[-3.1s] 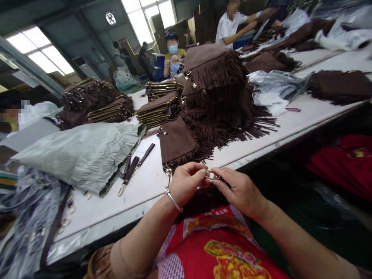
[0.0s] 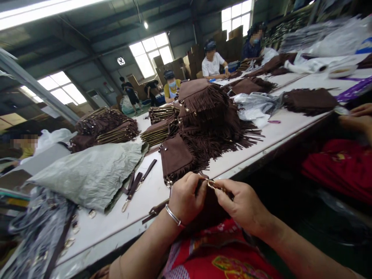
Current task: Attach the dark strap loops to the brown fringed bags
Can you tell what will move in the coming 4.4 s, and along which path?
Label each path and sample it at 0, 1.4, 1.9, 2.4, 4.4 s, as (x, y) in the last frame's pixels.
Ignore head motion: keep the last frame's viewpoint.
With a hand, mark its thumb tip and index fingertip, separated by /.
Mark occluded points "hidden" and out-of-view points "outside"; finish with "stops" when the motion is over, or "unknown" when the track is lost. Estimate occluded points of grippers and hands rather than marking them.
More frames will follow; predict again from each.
brown fringed bag: (201, 211) (175, 157) stops
brown fringed bag: (158, 126) (158, 126) (154, 127) (131, 136) (158, 227)
dark strap loop with clasp: (148, 172) (148, 172) (148, 172) (148, 172) (153, 189)
left hand: (204, 185)/(204, 182) (161, 139)/(161, 138) (164, 122)/(165, 122) (120, 119)/(121, 110) (145, 219)/(151, 215)

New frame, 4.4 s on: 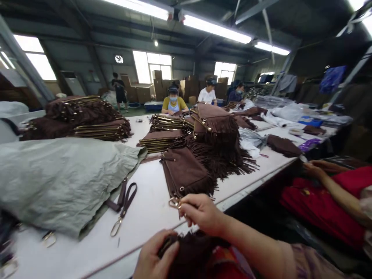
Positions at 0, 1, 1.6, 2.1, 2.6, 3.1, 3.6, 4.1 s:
brown fringed bag: (191, 256) (234, 275) outside outside (223, 257) (194, 168) stops
dark strap loop with clasp: (179, 204) (232, 246) (227, 234) (221, 242) (228, 208) hidden hidden hidden
dark strap loop with clasp: (127, 203) (127, 203) (127, 203) (127, 203) (127, 203) (127, 203) (132, 195) hidden
left hand: (178, 243)/(179, 238) (227, 239)/(226, 257) (228, 261)/(225, 257) (215, 243)/(215, 250) unknown
right hand: (182, 206)/(180, 216) (236, 244)/(223, 238) (229, 237)/(221, 234) (223, 247)/(220, 251) (238, 210)/(226, 203) (228, 196)/(223, 193) (214, 212)/(210, 209) (216, 241)/(206, 221)

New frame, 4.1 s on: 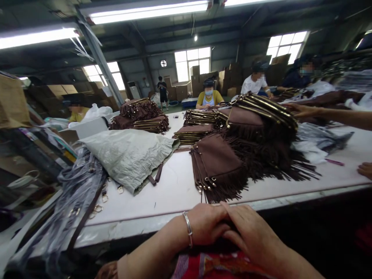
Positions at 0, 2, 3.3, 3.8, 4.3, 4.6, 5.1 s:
brown fringed bag: (195, 129) (195, 129) (195, 127) (179, 114) (195, 193) (225, 236) (235, 254)
dark strap loop with clasp: hidden (238, 172) hidden hidden hidden (279, 220) (277, 231)
left hand: (225, 227)/(229, 218) (235, 171)/(232, 174) (204, 130)/(205, 129) (171, 104)/(168, 95) (201, 165)/(203, 163) (236, 200)/(238, 190) (245, 213)/(249, 211)
right hand: (228, 226)/(221, 207) (238, 179)/(233, 172) unknown

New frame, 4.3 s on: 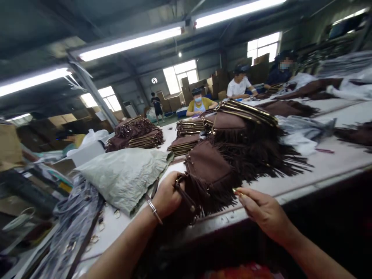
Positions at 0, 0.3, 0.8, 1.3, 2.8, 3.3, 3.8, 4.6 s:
brown fringed bag: (179, 211) (211, 267) outside outside (209, 158) (206, 165) stops
dark strap loop with clasp: hidden (253, 229) (254, 240) (236, 217) hidden hidden hidden hidden
dark strap loop with clasp: (154, 190) (154, 190) (154, 190) (154, 190) (154, 190) (154, 190) (165, 189) (225, 232)
left hand: (183, 180)/(186, 177) (219, 213)/(220, 201) (227, 226)/(232, 222) (226, 217)/(229, 221) (199, 150)/(195, 149) (206, 170)/(203, 162) (160, 193)/(162, 195) (205, 211)/(207, 220)

